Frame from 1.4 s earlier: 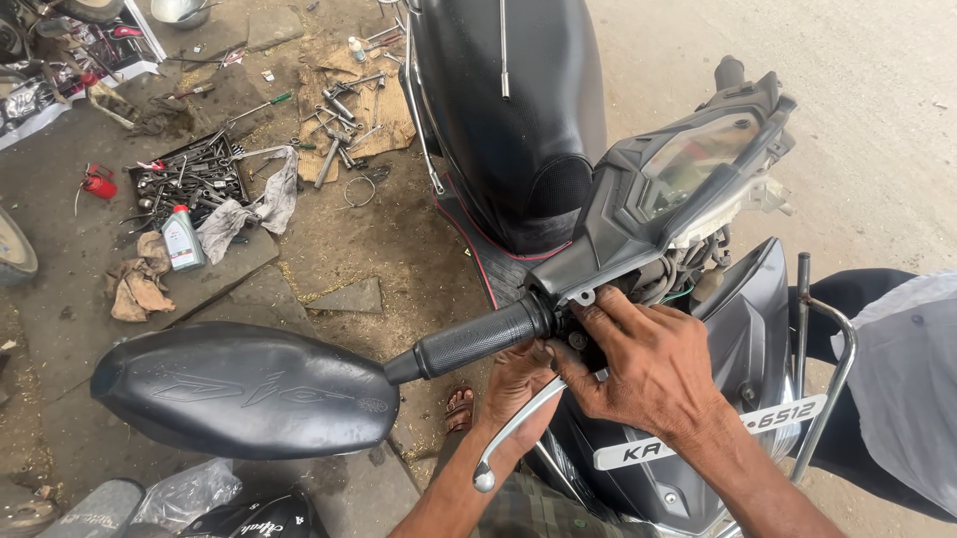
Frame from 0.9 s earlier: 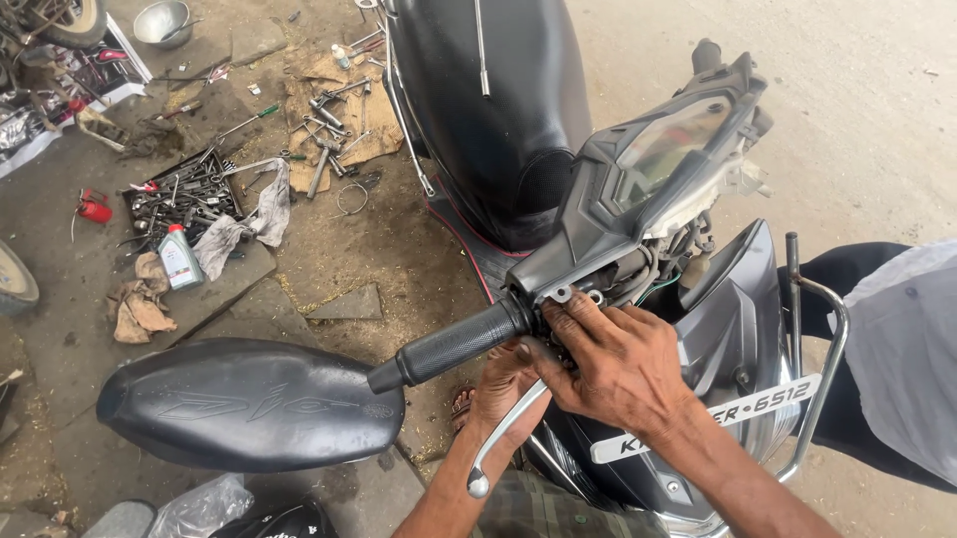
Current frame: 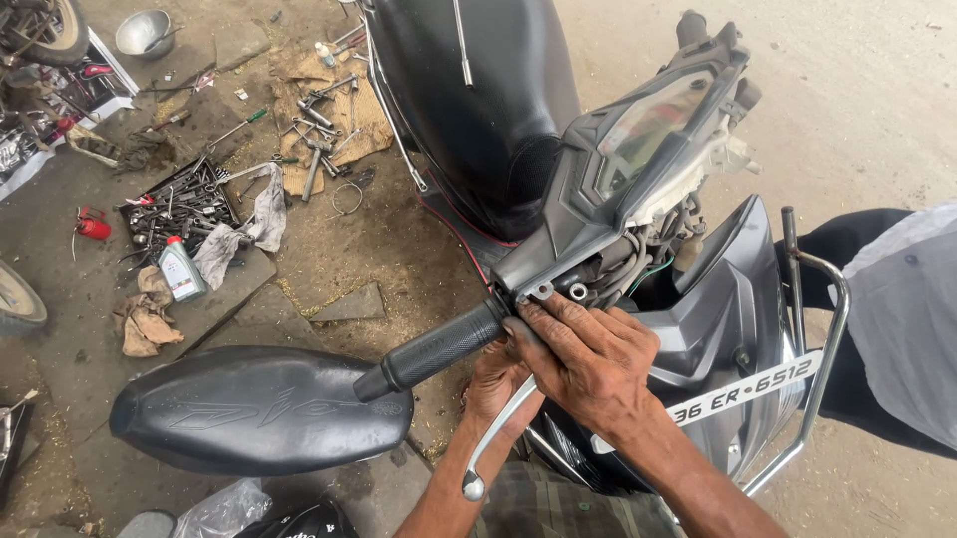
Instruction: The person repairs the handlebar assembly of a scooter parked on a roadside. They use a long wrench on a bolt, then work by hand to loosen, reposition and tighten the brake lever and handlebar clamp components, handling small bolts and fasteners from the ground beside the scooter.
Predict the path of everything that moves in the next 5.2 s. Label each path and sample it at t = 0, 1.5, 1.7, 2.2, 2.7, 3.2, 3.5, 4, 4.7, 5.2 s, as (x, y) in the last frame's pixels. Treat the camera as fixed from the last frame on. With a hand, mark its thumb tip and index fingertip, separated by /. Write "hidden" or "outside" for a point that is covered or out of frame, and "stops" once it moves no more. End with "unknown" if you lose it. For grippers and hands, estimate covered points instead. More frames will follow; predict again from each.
silver brake lever with black bracket: (511, 407) (512, 405) (514, 408) (515, 409) (519, 410) (522, 404) (519, 404) (524, 402) (530, 403) (533, 399)
left hand: (517, 344)/(527, 323) (519, 343)/(526, 328) (519, 344)/(531, 324) (520, 343)/(531, 323) (520, 344)/(538, 318) (524, 339)/(536, 316) (520, 343)/(531, 307) (521, 339)/(538, 313) (526, 345)/(538, 306) (526, 342)/(533, 304)
right hand: (510, 331)/(525, 306) (548, 321)/(574, 278) (538, 325)/(561, 294) (543, 325)/(563, 293) (547, 312)/(568, 285) (549, 303)/(570, 299) (538, 310)/(567, 304) (546, 309)/(566, 299) (540, 306)/(567, 300) (547, 298)/(572, 302)

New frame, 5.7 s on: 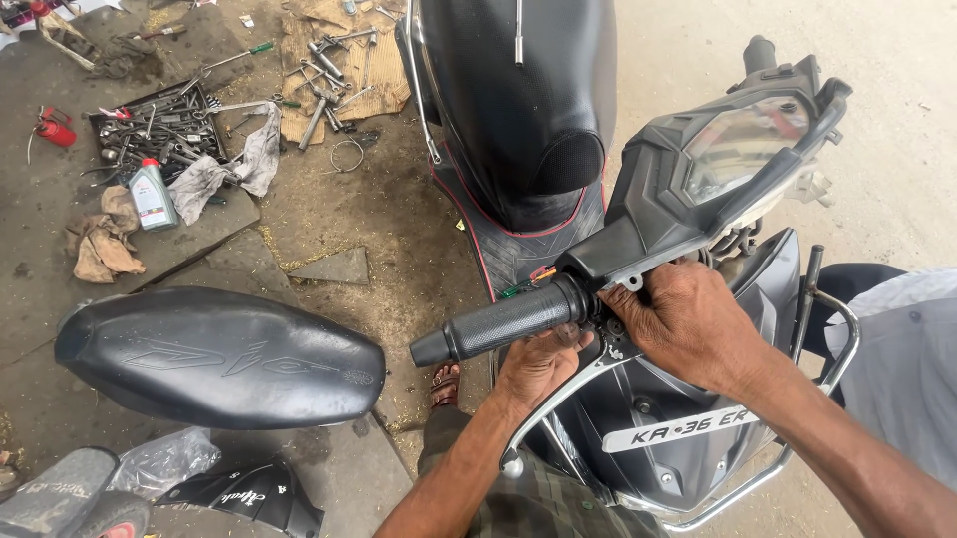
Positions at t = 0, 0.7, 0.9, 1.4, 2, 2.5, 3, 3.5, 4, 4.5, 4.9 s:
silver brake lever with black bracket: (568, 389) (563, 387) (563, 386) (567, 389) (575, 396) (582, 409) (583, 405) (568, 385) (569, 380) (575, 383) (580, 388)
left hand: (575, 335)/(568, 318) (570, 336)/(563, 309) (569, 332)/(565, 313) (569, 331)/(567, 313) (577, 338)/(581, 330) (587, 351)/(586, 341) (583, 347)/(582, 336) (580, 334)/(579, 322) (579, 329)/(580, 320) (581, 334)/(580, 325) (584, 337)/(585, 325)
right hand: (604, 291)/(627, 303) (601, 287)/(599, 285) (604, 286)/(596, 290) (615, 294)/(608, 292) (615, 298)/(615, 309) (626, 312)/(616, 304) (631, 309)/(621, 297) (615, 288)/(609, 279) (613, 280)/(600, 277) (614, 281)/(597, 275) (617, 284)/(603, 283)

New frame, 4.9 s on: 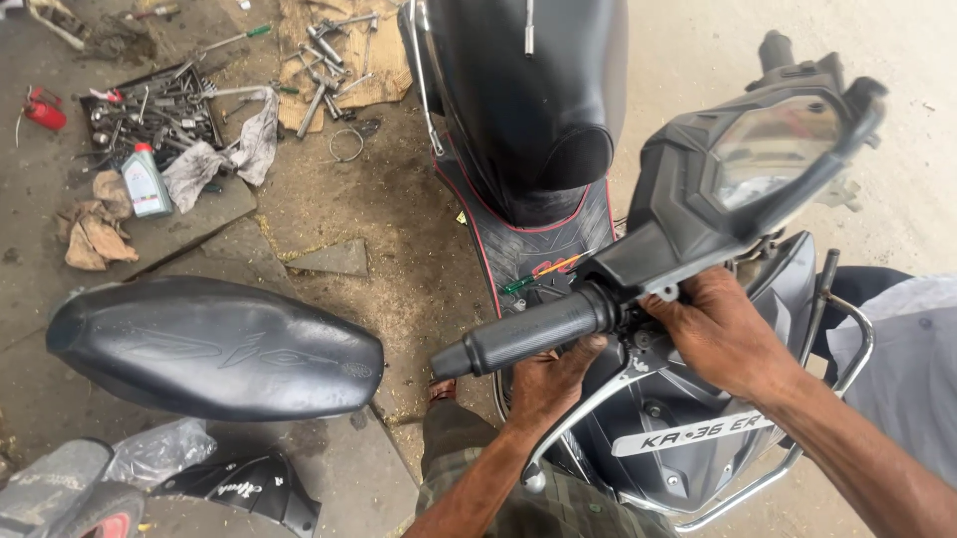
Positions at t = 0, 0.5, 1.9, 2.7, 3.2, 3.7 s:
left hand: (598, 346)/(597, 332) (604, 345)/(605, 334) (602, 350)/(603, 341) (601, 352)/(597, 331) (603, 348)/(600, 333) (592, 379)/(590, 345)
right hand: (635, 293)/(619, 292) (655, 306)/(647, 319) (634, 333)/(677, 340) (623, 333)/(633, 307) (636, 379)/(652, 323) (696, 351)/(663, 349)

